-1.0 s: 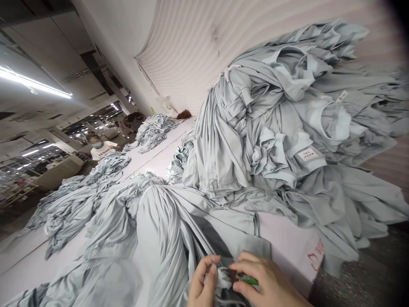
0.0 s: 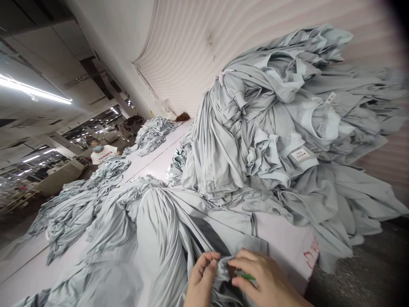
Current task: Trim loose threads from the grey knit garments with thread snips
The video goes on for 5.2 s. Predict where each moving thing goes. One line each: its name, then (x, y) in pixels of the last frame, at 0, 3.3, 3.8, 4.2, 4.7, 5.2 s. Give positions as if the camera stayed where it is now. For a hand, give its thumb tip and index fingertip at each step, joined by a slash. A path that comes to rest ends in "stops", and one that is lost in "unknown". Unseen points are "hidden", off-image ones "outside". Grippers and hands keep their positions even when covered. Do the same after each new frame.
green-handled thread snips: (243, 275) (266, 281) outside (253, 295) outside (246, 301)
tied bundle of grey knit garments: (177, 242) (176, 250) (175, 251) stops
left hand: (215, 257)/(218, 259) (245, 302)/(252, 304) unknown
right hand: (235, 275)/(226, 270) (264, 293)/(256, 284) outside (252, 299)/(246, 301) outside/(242, 304) (246, 302)/(237, 297)

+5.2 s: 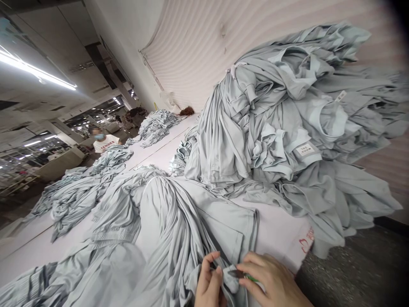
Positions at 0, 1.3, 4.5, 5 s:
green-handled thread snips: (244, 275) (237, 254) (233, 267) (232, 269)
tied bundle of grey knit garments: (180, 234) (179, 223) hidden hidden
left hand: (218, 261)/(218, 255) (215, 254)/(218, 260) unknown
right hand: (245, 276)/(236, 272) (236, 254)/(228, 251) (226, 273)/(218, 271) (226, 271)/(221, 274)

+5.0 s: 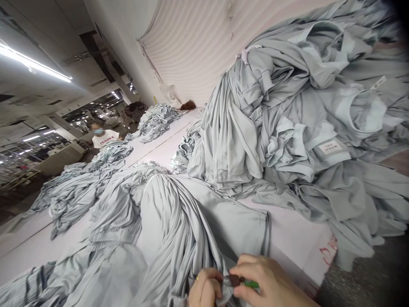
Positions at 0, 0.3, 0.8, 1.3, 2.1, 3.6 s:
green-handled thread snips: (245, 282) (248, 275) (246, 267) (253, 263) (267, 214) (268, 241)
tied bundle of grey knit garments: hidden hidden (181, 228) (184, 225) (186, 219) hidden
right hand: (238, 285)/(233, 288) (243, 286)/(230, 271) (241, 271)/(233, 265) (249, 268)/(240, 260) (270, 216)/(263, 213) (266, 244)/(258, 242)

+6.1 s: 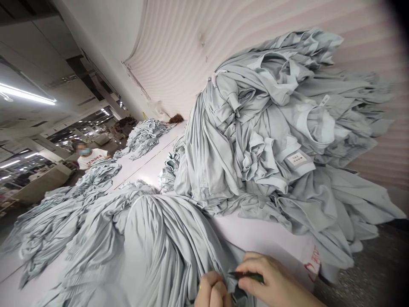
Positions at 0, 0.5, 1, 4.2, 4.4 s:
green-handled thread snips: (248, 275) (246, 275) (243, 262) hidden outside
tied bundle of grey knit garments: hidden hidden (166, 248) outside outside
right hand: (244, 280)/(236, 280) (240, 280)/(233, 278) (240, 267)/(236, 270) unknown

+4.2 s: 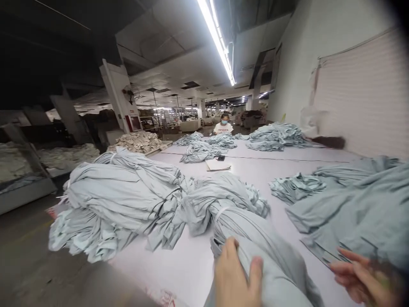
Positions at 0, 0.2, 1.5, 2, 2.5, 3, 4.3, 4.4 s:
green-handled thread snips: hidden (364, 287) (369, 274) (349, 303) outside (322, 306) outside outside
tied bundle of grey knit garments: (249, 243) (256, 243) (276, 240) (286, 235) (279, 235) (280, 234) (298, 245) (297, 244)
left hand: (251, 255)/(238, 242) (273, 293)/(267, 273) unknown

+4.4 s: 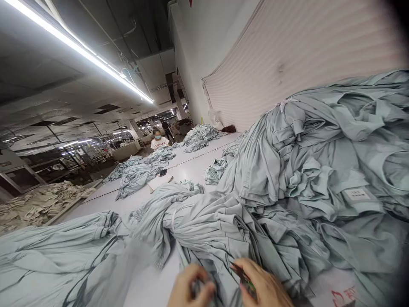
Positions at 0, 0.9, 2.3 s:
green-handled thread snips: (245, 281) (231, 287) (261, 263)
right hand: (245, 281)/(231, 267) (229, 290)/(221, 277) (255, 261)/(250, 250)

